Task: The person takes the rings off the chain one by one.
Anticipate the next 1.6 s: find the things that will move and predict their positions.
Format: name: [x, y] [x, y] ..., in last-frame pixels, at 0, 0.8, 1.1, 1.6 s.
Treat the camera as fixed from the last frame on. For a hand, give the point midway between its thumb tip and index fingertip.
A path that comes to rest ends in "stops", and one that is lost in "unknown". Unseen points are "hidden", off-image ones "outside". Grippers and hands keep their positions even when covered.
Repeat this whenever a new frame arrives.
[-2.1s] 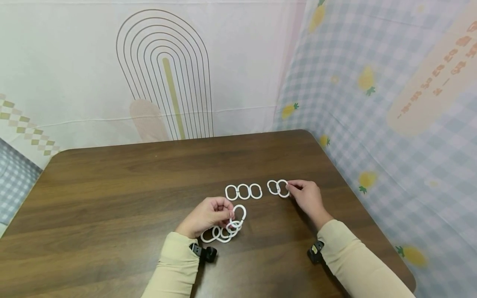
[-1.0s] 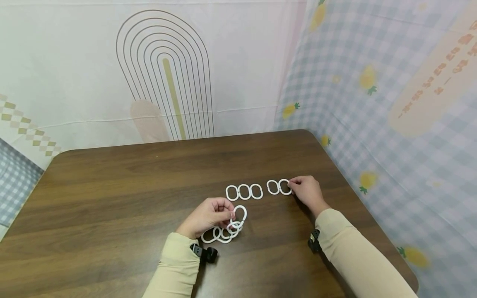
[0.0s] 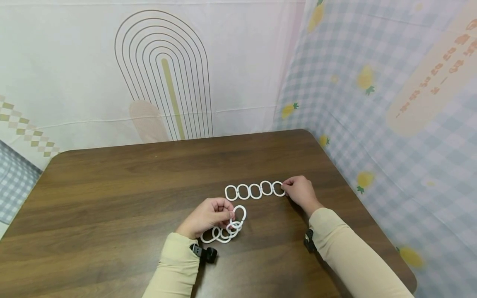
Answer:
right hand: [284, 187] [284, 187] [284, 188] [276, 193]

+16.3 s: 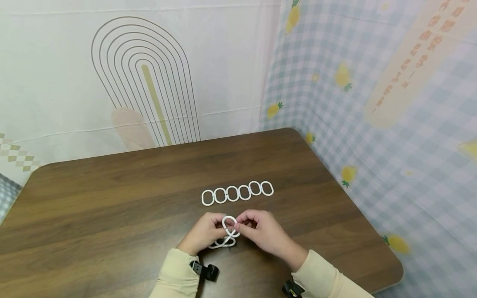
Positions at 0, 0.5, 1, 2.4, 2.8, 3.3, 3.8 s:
white oval plastic ring: [230, 226] [230, 231] [230, 232] [228, 235] [231, 230] [240, 217] [244, 213]
right hand: [236, 226] [235, 231] [235, 235] [234, 240] [238, 230] [245, 215] [250, 211]

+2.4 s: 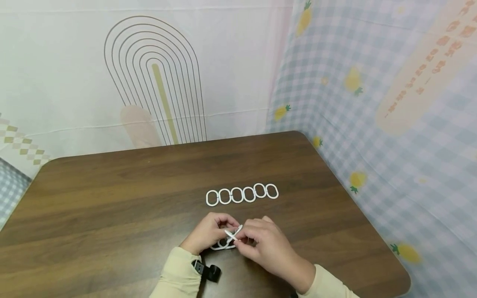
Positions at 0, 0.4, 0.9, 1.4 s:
white oval plastic ring: [232, 236] [234, 232] [244, 219] [248, 215]
right hand: [237, 241] [241, 231] [249, 217] [254, 213]

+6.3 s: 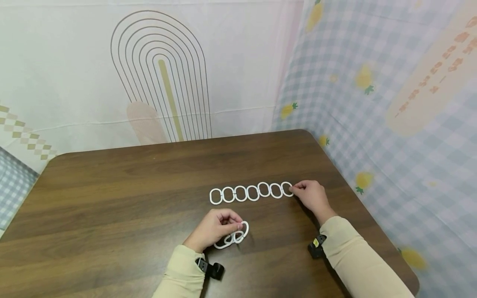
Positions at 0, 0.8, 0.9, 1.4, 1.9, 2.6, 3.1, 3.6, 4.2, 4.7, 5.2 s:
white plastic ring chain: [234, 237] [234, 237] [234, 237] [234, 237] [235, 234] [236, 235] [239, 235] [240, 234] [244, 231] stops
left hand: [245, 226] [244, 225] [244, 225] [245, 225] [244, 222] [244, 221] [242, 218] [241, 217] stops
right hand: [294, 189] [282, 195] [280, 196] [271, 204] [257, 219] [243, 237] [245, 236] [247, 231] [251, 227] stops

